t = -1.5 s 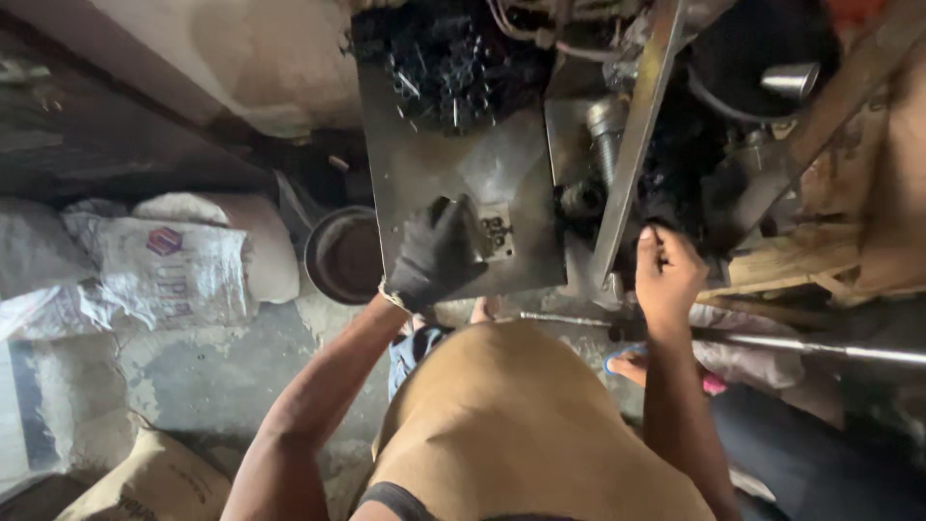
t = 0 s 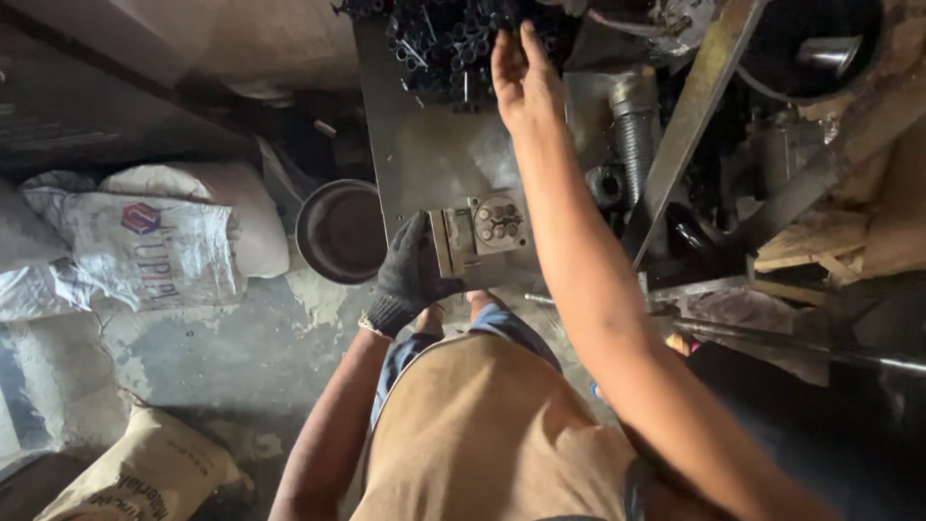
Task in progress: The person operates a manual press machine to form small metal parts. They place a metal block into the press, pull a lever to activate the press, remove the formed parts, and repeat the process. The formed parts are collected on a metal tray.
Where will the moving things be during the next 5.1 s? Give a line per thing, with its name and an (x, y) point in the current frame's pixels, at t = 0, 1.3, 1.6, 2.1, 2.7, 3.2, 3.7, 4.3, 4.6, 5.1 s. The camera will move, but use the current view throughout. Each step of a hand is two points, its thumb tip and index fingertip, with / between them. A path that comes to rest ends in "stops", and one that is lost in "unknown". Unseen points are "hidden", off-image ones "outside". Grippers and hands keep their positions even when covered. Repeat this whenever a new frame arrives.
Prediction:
metal mold block: (475, 233) (473, 248) (477, 246) (591, 101) (613, 69) (605, 72) (618, 53) hidden hidden hidden
long steel handle bar: (731, 333) (731, 333) (731, 333) (731, 333) (731, 333) (731, 333) (765, 314) (707, 305) (747, 291) (769, 306)
left hand: (462, 287)/(420, 216) (460, 275)/(444, 207) (487, 262)/(451, 227) (581, 130)/(550, 99) (572, 65)/(568, 68) (581, 85)/(574, 78) (531, 224)/(531, 197) (454, 263)/(448, 242) (449, 269)/(446, 252) (453, 265)/(444, 244)
right hand: (526, 36)/(522, 40) (483, 272)/(472, 214) (554, 275)/(557, 240) (669, 236)/(680, 229) (663, 236)/(669, 231) (669, 221)/(677, 230) (774, 264)/(778, 249) (620, 294)/(604, 287) (692, 306)/(676, 301) (704, 332)/(689, 308)

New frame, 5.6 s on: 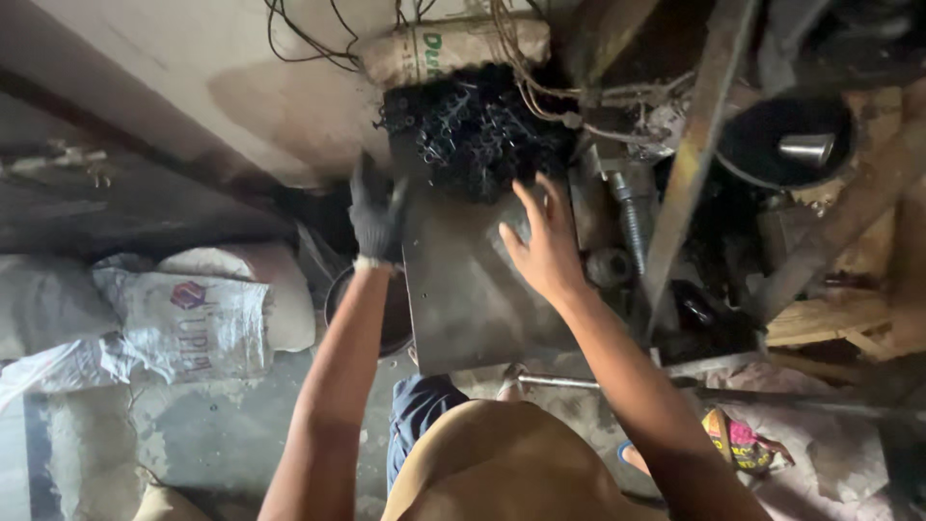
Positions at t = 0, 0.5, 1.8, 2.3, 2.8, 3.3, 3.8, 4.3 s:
pile of black molded parts: (470, 133) (479, 134) (500, 179) stops
black molded ring cluster: hidden hidden (547, 288) (550, 305) (548, 298) (554, 292) (559, 297) (516, 316)
black molded ring cluster: hidden hidden (466, 254) (451, 275) (438, 227) (425, 272) (425, 284) (406, 331)
left hand: (412, 182)/(367, 153) (470, 134)/(435, 98) (491, 269)/(492, 253) (461, 289)/(449, 278) (450, 234)/(437, 233) (438, 283)/(416, 274) (434, 293)/(419, 288) (416, 339)/(414, 320)
right hand: (503, 232)/(519, 182) (489, 185)/(501, 121) (536, 299)/(557, 261) (545, 321)/(559, 284) (536, 320)/(557, 277) (547, 317)/(573, 266) (548, 315)/(549, 271) (512, 351)/(495, 289)

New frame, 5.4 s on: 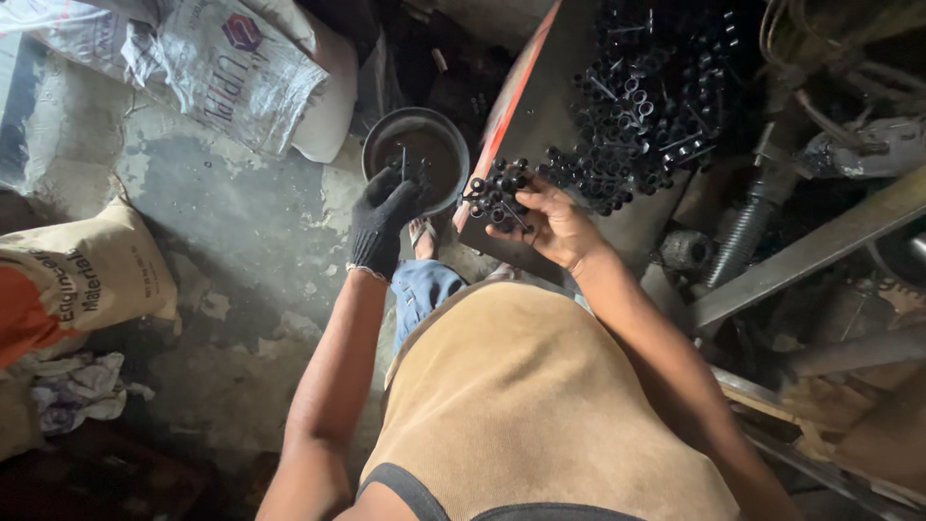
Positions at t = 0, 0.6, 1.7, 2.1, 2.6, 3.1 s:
black molded ring cluster: (499, 195) (486, 188) (626, 183) (611, 225) (643, 257) (617, 254)
black molded ring cluster: (408, 172) (408, 165) (591, 160) (582, 192) (586, 203) (584, 210)
left hand: (408, 186)/(406, 167) (398, 180)/(401, 161) (586, 183)/(609, 129) (568, 205)/(584, 181) (568, 206)/(576, 175) (582, 240)/(594, 214)
right hand: (521, 195)/(507, 171) (508, 185)/(491, 170) (605, 204)/(645, 167) (602, 249)/(627, 223) (641, 258)/(648, 254) (649, 273)/(635, 257)

